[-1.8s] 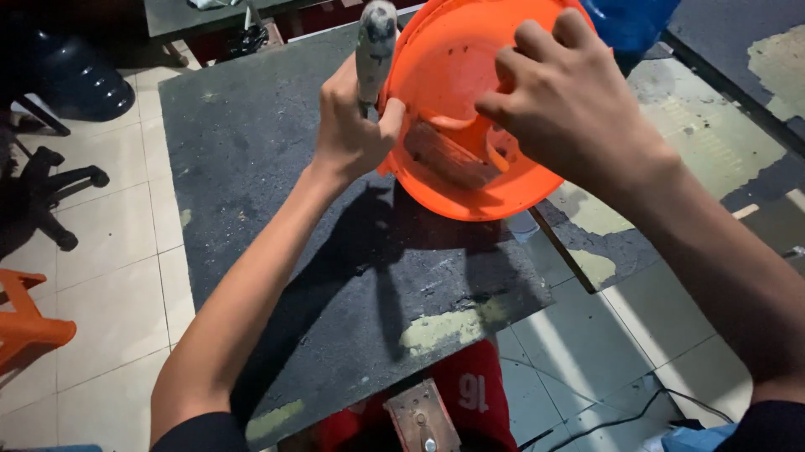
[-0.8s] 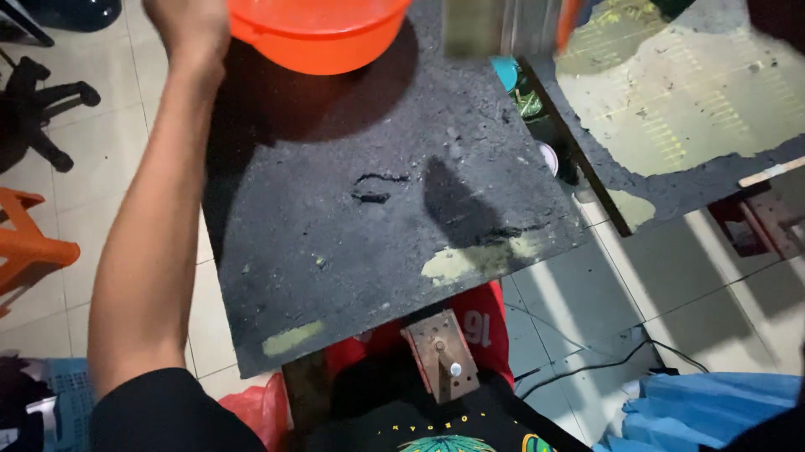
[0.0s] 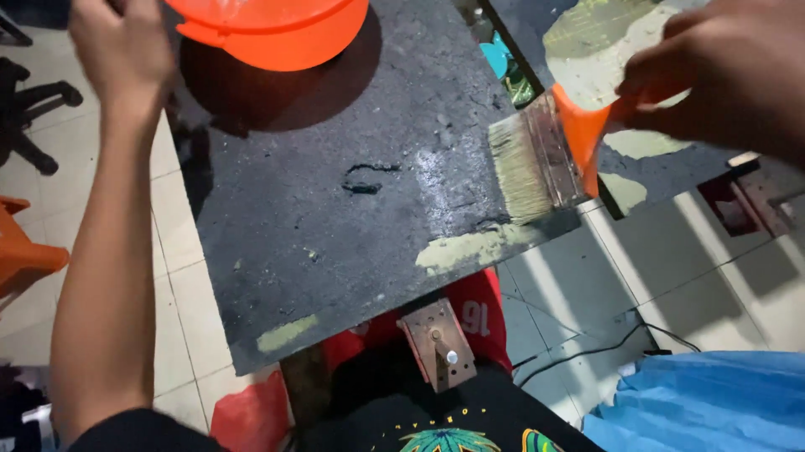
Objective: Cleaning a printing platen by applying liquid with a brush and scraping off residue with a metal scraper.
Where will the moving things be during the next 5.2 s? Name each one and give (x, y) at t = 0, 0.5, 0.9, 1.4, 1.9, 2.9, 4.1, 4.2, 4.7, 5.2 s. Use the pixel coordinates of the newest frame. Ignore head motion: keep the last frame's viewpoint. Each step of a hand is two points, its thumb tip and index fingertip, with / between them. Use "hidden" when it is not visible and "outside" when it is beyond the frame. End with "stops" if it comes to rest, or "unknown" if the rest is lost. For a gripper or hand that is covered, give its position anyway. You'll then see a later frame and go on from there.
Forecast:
wide orange-handled brush: (566, 146) (519, 33) outside (323, 46) hidden hidden hidden hidden hidden hidden
metal scraper with white-green handle: hidden (134, 27) (402, 171) (552, 188) (571, 322) (548, 279) (532, 249) (553, 228) (564, 291) (584, 198)
left hand: outside/(125, 29) outside/(167, 56) (415, 190)/(398, 162) (543, 247)/(558, 202) (551, 317)/(548, 241) (473, 216)/(481, 242) (458, 209)/(472, 220) (464, 204)/(482, 213) (493, 231)/(508, 239) (488, 190)/(515, 179)
right hand: (621, 130)/(634, 100) (653, 23)/(675, 10) outside (516, 220)/(499, 170) (537, 282)/(528, 254) (501, 224)/(496, 223) (493, 213)/(485, 203) (510, 214)/(491, 203) (528, 241)/(524, 235) (536, 194)/(522, 189)

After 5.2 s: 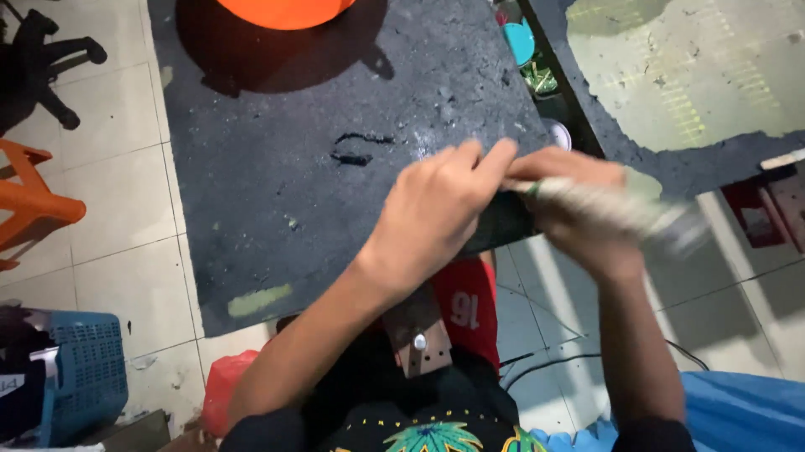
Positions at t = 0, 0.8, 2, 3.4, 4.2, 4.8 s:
metal scraper with white-green handle: (569, 197) (668, 185) (561, 301) (550, 247) (509, 109) (584, 271)
left hand: (464, 180)/(492, 169) (529, 193)/(514, 125) (464, 259)/(489, 189) (505, 175)/(490, 190) (456, 122)/(452, 114) (507, 210)/(524, 208)
right hand: (516, 188)/(502, 181) (611, 180)/(618, 145) (525, 260)/(521, 251) (503, 192)/(506, 191) (497, 125)/(482, 121) (549, 250)/(532, 231)

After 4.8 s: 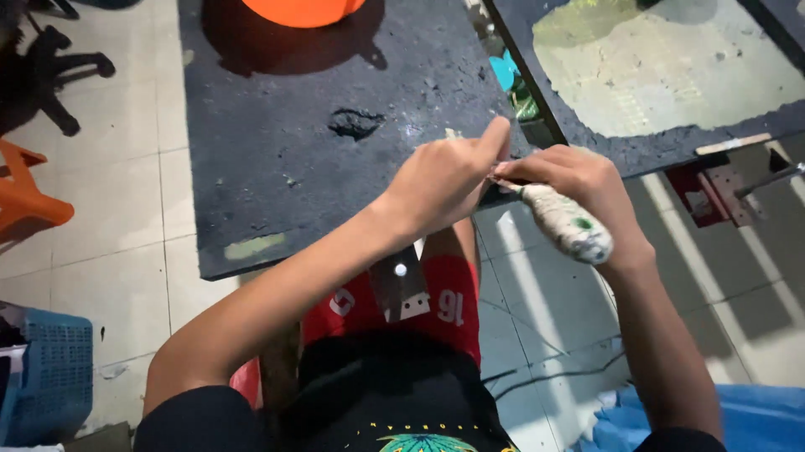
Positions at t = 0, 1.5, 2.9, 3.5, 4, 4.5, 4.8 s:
metal scraper with white-green handle: (543, 205) (572, 77) (671, 170) (679, 186) (667, 191) (672, 200) (653, 194)
left hand: (481, 159)/(494, 151) (467, 112)/(480, 74) (439, 82)/(442, 76) (453, 96)/(447, 104) (459, 122)/(453, 115) (410, 92)/(423, 94) (368, 69)/(374, 61)
right hand: (515, 190)/(501, 171) (526, 87)/(503, 92) (620, 167)/(628, 149) (627, 166)/(652, 170) (617, 172)/(605, 204) (624, 179)/(628, 192) (595, 174)/(598, 173)

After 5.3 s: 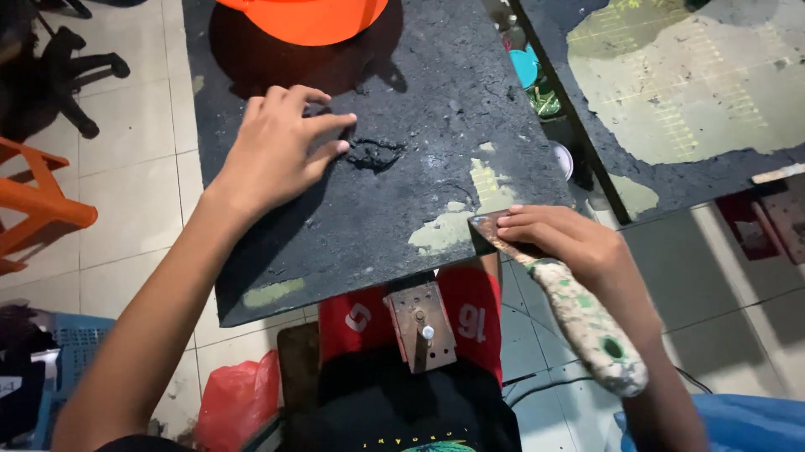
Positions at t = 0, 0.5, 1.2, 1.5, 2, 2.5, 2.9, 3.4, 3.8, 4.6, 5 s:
metal scraper with white-green handle: (553, 284) (545, 250) (581, 187) (550, 251) (524, 231) (549, 238) (523, 260) (505, 158) (529, 246) (586, 175) (592, 177)
left hand: (345, 151)/(353, 117) (299, 189)/(290, 99) (359, 135)/(326, 140) (302, 136)/(321, 112) (412, 204)/(406, 109) (457, 224)/(474, 165) (454, 205)/(483, 185) (440, 155)/(450, 159) (460, 215)/(479, 192) (466, 183)/(468, 109) (469, 171)/(470, 167)
right hand: (513, 256)/(499, 234) (504, 221)/(491, 201) (516, 182)/(508, 170) (512, 229)/(497, 207) (488, 202)/(479, 179) (500, 231)/(488, 206) (487, 218)/(487, 222) (490, 171)/(476, 161) (493, 225)/(482, 205) (516, 178)/(507, 162) (525, 179)/(524, 178)

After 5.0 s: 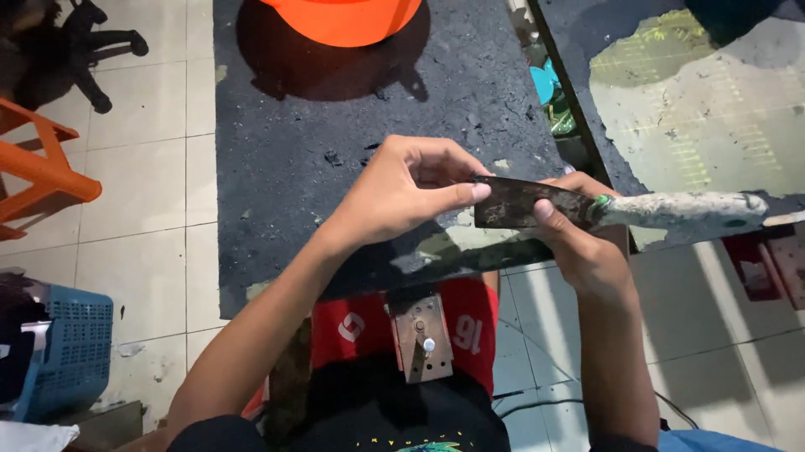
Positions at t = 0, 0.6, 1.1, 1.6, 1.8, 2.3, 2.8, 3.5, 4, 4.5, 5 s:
metal scraper with white-green handle: (609, 208) (592, 275) (560, 260) (575, 227) (570, 248) (539, 243) (541, 273) (560, 194) (520, 239) (579, 173) (528, 225)
left hand: (489, 191)/(489, 187) (371, 151)/(362, 133) (391, 147)/(387, 76) (460, 237)/(473, 136) (474, 250)/(479, 177) (478, 195)/(460, 199) (483, 214)/(471, 216) (489, 168)/(482, 163) (471, 184)/(476, 183) (498, 142)/(498, 147) (486, 184)/(483, 176)
right hand: (540, 203)/(539, 202) (524, 264)/(523, 253) (522, 264)/(487, 222) (519, 239)/(503, 208) (516, 251)/(496, 215) (495, 229)/(478, 200) (499, 254)/(484, 224) (500, 196)/(494, 182) (490, 203)/(482, 193) (510, 172)/(504, 167) (492, 197)/(488, 187)

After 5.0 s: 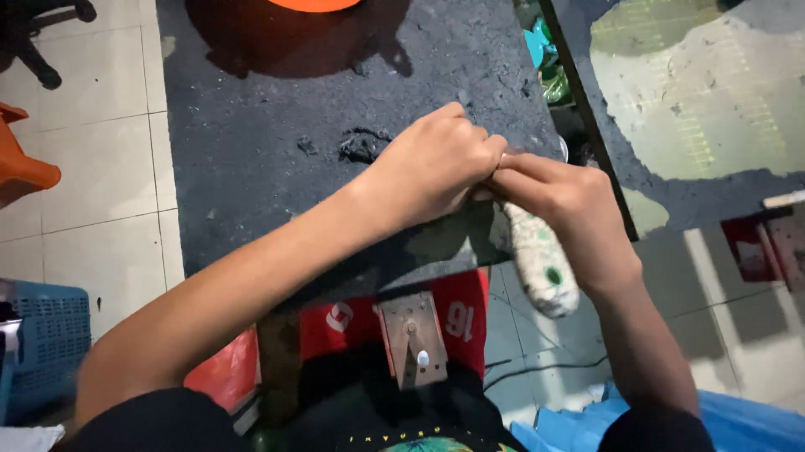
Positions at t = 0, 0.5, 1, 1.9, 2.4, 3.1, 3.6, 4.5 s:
metal scraper with white-green handle: (528, 226) (588, 166) (530, 240) (562, 259) (567, 193) (612, 304) (591, 276) (621, 307)
left hand: (481, 179)/(478, 171) (507, 153)/(498, 150) (486, 183)/(486, 172) (519, 208)/(512, 191) (519, 165)/(514, 147) (550, 234)/(550, 229) (538, 185)/(536, 200) (560, 226)/(553, 234)
right hand: (490, 197)/(486, 187) (519, 174)/(517, 175) (512, 202)/(504, 205) (533, 222)/(531, 222) (530, 176)/(526, 174) (563, 257)/(571, 247) (557, 208)/(556, 204) (594, 266)/(583, 253)

